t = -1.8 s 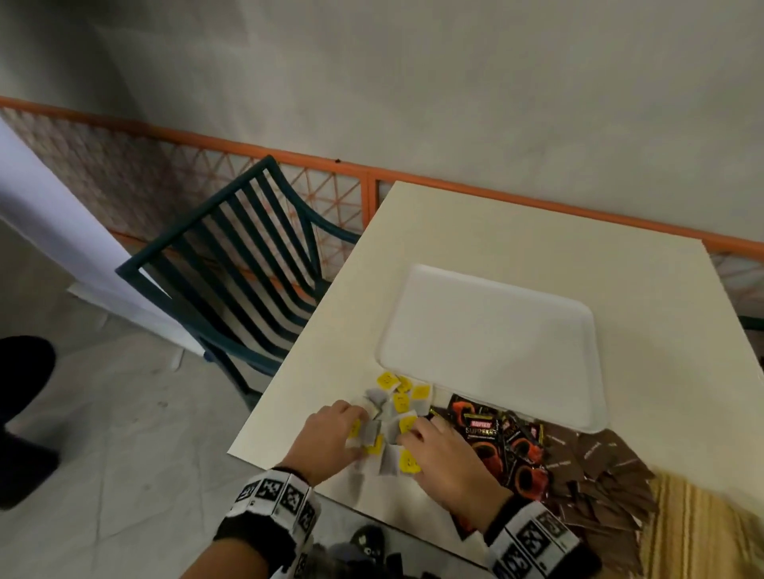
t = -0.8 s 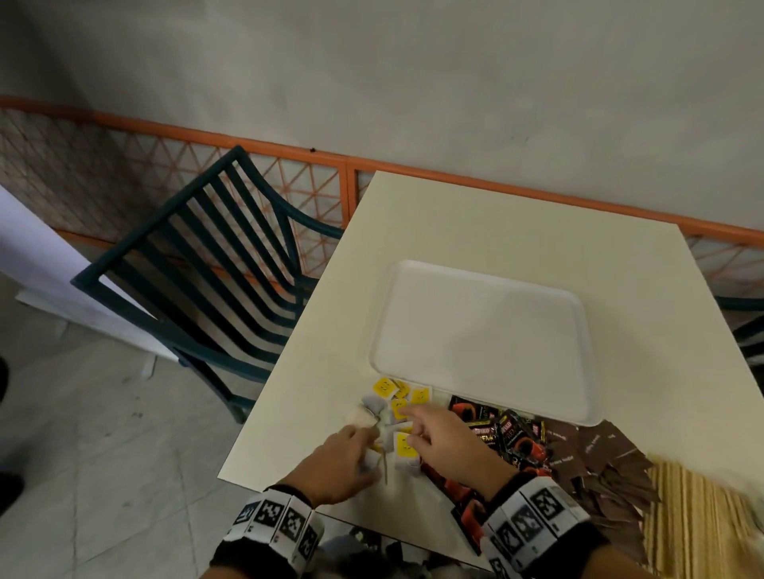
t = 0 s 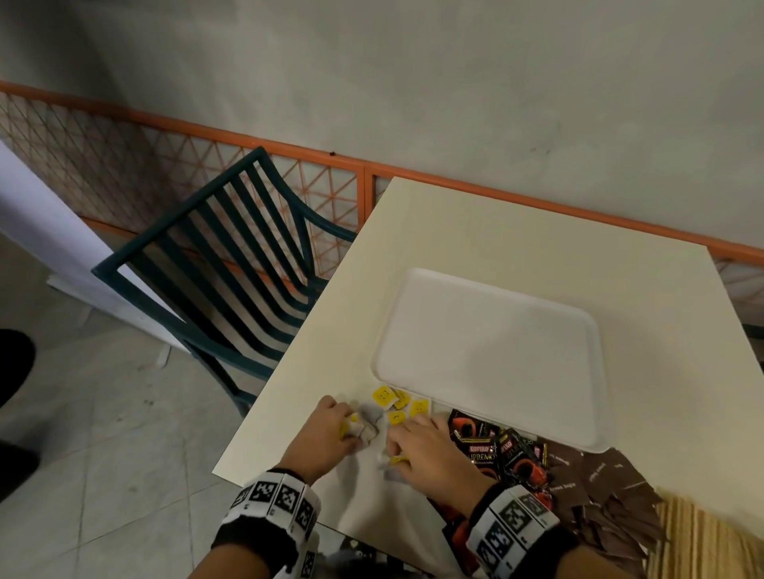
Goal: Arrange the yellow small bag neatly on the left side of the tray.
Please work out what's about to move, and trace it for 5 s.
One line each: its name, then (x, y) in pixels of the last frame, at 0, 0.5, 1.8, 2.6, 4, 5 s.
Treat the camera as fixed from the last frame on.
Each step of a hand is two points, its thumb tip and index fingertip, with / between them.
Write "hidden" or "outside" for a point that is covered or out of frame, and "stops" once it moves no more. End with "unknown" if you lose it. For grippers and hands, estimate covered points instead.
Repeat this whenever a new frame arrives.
bunch of yellow-tagged tea bags: (384, 419) (371, 417) (383, 420) (371, 414) (424, 368) (359, 312)
yellow-tagged tea bag: hidden hidden hidden (457, 376) (473, 361) (417, 277)
left hand: (360, 437)/(356, 410) (366, 421)/(367, 392) (376, 407)/(384, 394) (378, 407)/(371, 395) (438, 365)/(435, 348) (367, 314)/(366, 299)
right hand: (387, 460)/(391, 447) (375, 424)/(377, 406) (400, 434)/(395, 420) (453, 387)/(460, 379) (467, 375)/(470, 365) (418, 282)/(434, 278)

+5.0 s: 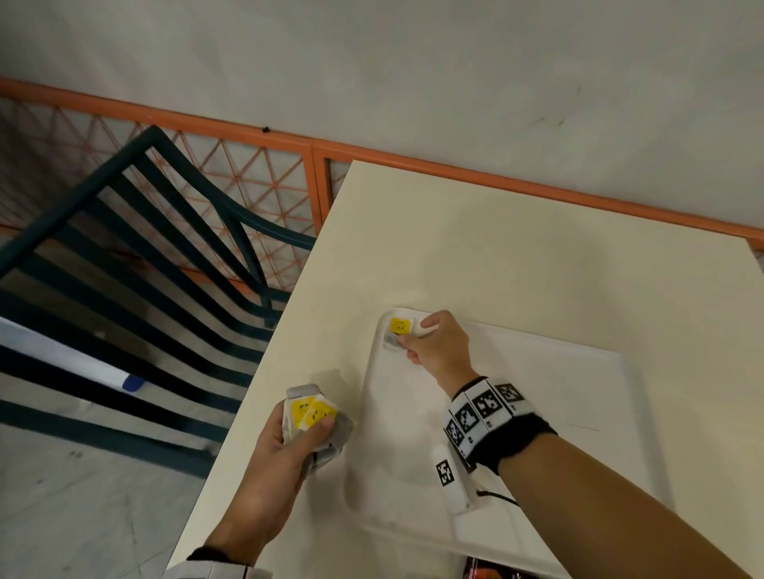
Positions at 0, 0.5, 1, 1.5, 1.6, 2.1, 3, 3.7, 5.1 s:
bunch of yellow-tagged tea bags: (315, 423) (328, 412) (322, 408) (325, 409) (327, 408) (340, 409) (313, 415) (327, 413) (339, 420)
yellow-tagged tea bag: hidden hidden (397, 355) (422, 335) stops
yellow-tagged tea bag: hidden hidden hidden hidden hidden (352, 399) (391, 381) (384, 371) (384, 368)
left hand: (328, 418)/(325, 394) (350, 404)/(340, 381) (330, 400)/(334, 378) (333, 408)/(342, 383) (336, 406)/(344, 382) (365, 409)/(358, 380) (326, 409)/(321, 387) (340, 408)/(335, 388) (354, 410)/(352, 389)
right hand: (400, 334)/(422, 327) (360, 354)/(367, 358) (404, 362)/(405, 358) (429, 338)/(443, 332) (428, 337)/(444, 331) (356, 399)/(364, 397) (380, 383)/(409, 348) (384, 400)/(388, 378) (379, 406)/(382, 409)

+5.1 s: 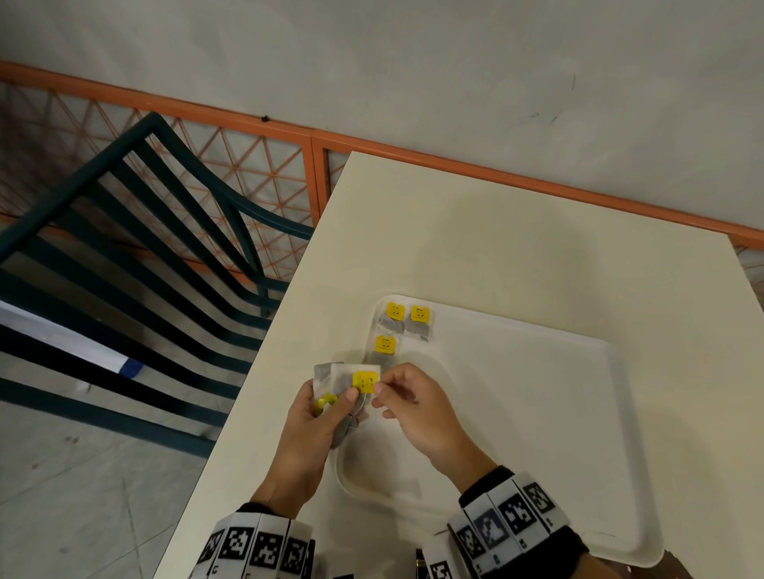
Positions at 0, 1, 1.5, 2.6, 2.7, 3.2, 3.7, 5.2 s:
bunch of yellow-tagged tea bags: (338, 399) (325, 401) (356, 400) (309, 414) (306, 414) (308, 419) (326, 421) (331, 442)
yellow-tagged tea bag: (362, 381) (411, 354) stops
left hand: (352, 389)/(350, 370) (332, 395)/(337, 379) (363, 404)/(361, 384) (310, 398)/(317, 400) (305, 398)/(312, 402) (308, 401)/(316, 400) (330, 408)/(335, 406) (337, 412)/(353, 413)
right hand: (376, 386)/(379, 388) (416, 411)/(408, 395) (384, 399)/(382, 387) (382, 402)/(396, 399) (379, 399)/(390, 397) (411, 445)/(365, 412) (377, 400)/(367, 388) (412, 429)/(393, 395)

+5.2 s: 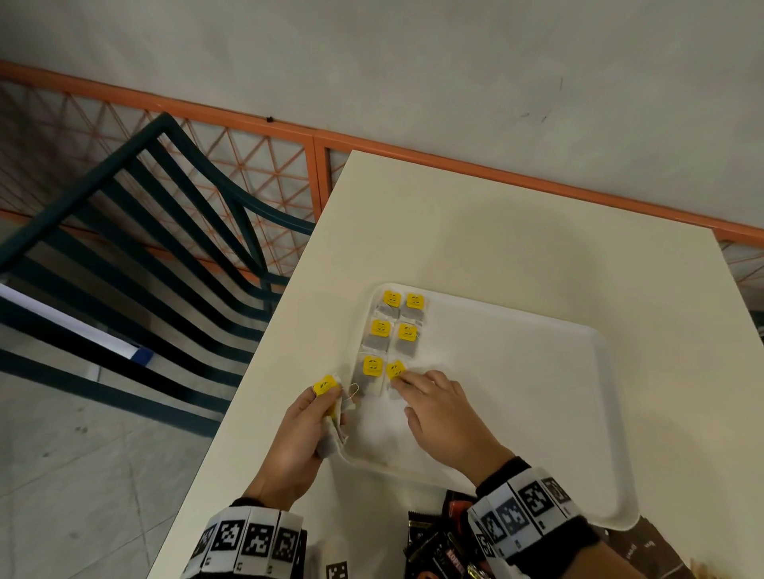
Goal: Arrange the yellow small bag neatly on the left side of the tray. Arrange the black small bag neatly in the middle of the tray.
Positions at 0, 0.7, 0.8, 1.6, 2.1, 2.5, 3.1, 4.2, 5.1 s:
bunch of yellow-tagged tea bags: (331, 412) (350, 406) (351, 410) (308, 442) (323, 443) hidden hidden hidden hidden
yellow-tagged tea bag: hidden hidden hidden hidden (334, 416) (380, 412) (390, 411) (396, 405) (396, 405)
yellow-tagged tea bag: hidden hidden hidden hidden hidden (310, 474) (332, 466) (368, 445) (375, 438)
left hand: (337, 385)/(351, 386) (356, 394)/(355, 390) (360, 395)/(360, 394) (308, 417)/(318, 413) (330, 414)/(330, 403) (319, 420)/(336, 433) (340, 463)/(342, 417) (353, 443)/(356, 432) outside/(440, 511)
right hand: (406, 403)/(389, 373) (390, 390)/(383, 379) (377, 392)/(371, 386) (363, 409)/(377, 400) (335, 419)/(345, 421) (389, 414)/(393, 414) (399, 405)/(413, 405) (367, 440)/(374, 439) (503, 544)/(501, 527)

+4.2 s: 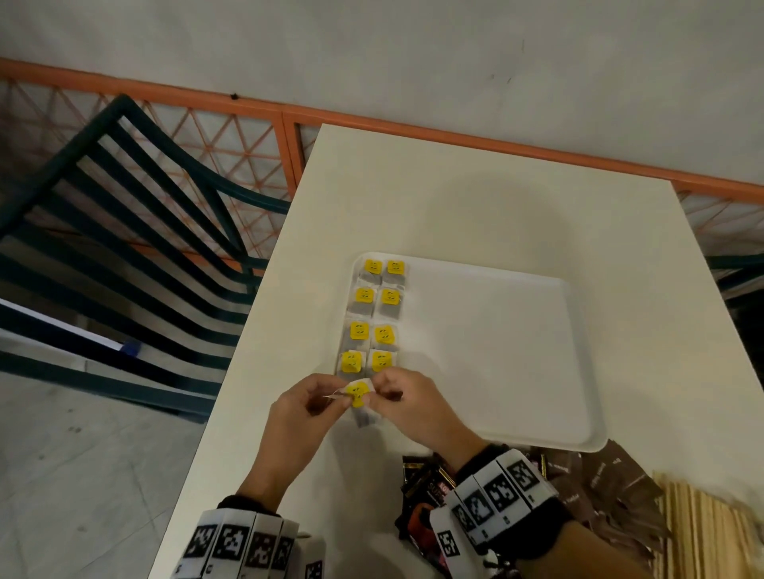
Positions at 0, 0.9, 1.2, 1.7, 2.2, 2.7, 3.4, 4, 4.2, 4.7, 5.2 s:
bunch of black coffee sachets: hidden (478, 529) (483, 521) (469, 521) (398, 490) (399, 486) (488, 477) (451, 454) (392, 422) (313, 365) (321, 372)
black coffee sachet: hidden hidden hidden hidden hidden hidden hidden (508, 478) (473, 426) (455, 326) (426, 272)
left hand: (347, 398)/(348, 388) (441, 517)/(431, 451) (456, 525)/(434, 446) (419, 501)/(419, 455) (388, 489)/(391, 456) (391, 483)/(394, 453) (497, 444)/(471, 401) (446, 421)/(451, 403) (390, 397)/(390, 376) (304, 341)/(312, 327) (314, 349)/(316, 337)
right hand: (360, 395)/(366, 393) (488, 471)/(486, 457) (512, 566)/(501, 471) (519, 559)/(493, 504) outside/(473, 540) (515, 550)/(494, 518) (498, 481)/(498, 420) (478, 462)/(485, 441) (469, 415)/(463, 425) (465, 339)/(468, 335) (437, 289)/(440, 283)

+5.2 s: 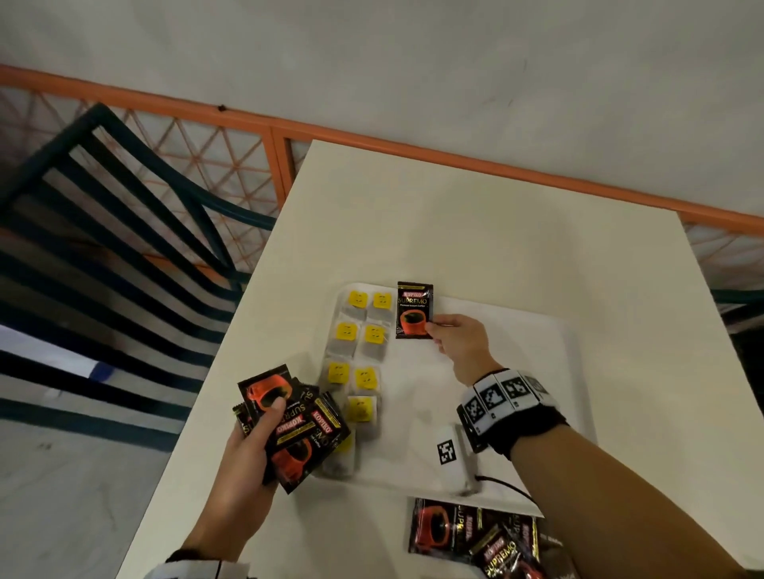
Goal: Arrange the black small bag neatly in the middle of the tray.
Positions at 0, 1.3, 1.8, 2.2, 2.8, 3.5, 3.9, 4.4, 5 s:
bunch of black coffee sachets: (290, 426) (343, 409) (335, 404) (370, 408) (351, 389) (344, 391) (344, 390) (328, 388) (330, 394)
black coffee sachet: hidden (338, 360) (416, 356) (412, 366) (409, 336) (448, 309) stops
black coffee sachet: hidden hidden hidden hidden (368, 402) (361, 410) (362, 408) (373, 401) (412, 335)
left hand: (283, 401)/(288, 383) (341, 376)/(342, 359) (350, 404)/(338, 366) (376, 407)/(372, 368) (364, 395)/(352, 353) (359, 396)/(343, 359) (354, 384)/(343, 355) (339, 381)/(333, 355) (327, 384)/(319, 360)
right hand: (426, 328)/(430, 320) (350, 372)/(351, 357) (430, 342)/(406, 322) (398, 358)/(406, 332) (415, 353)/(410, 345) (459, 317)/(466, 315) (439, 319)/(441, 321) (382, 395)/(375, 365) (419, 326)/(435, 312)

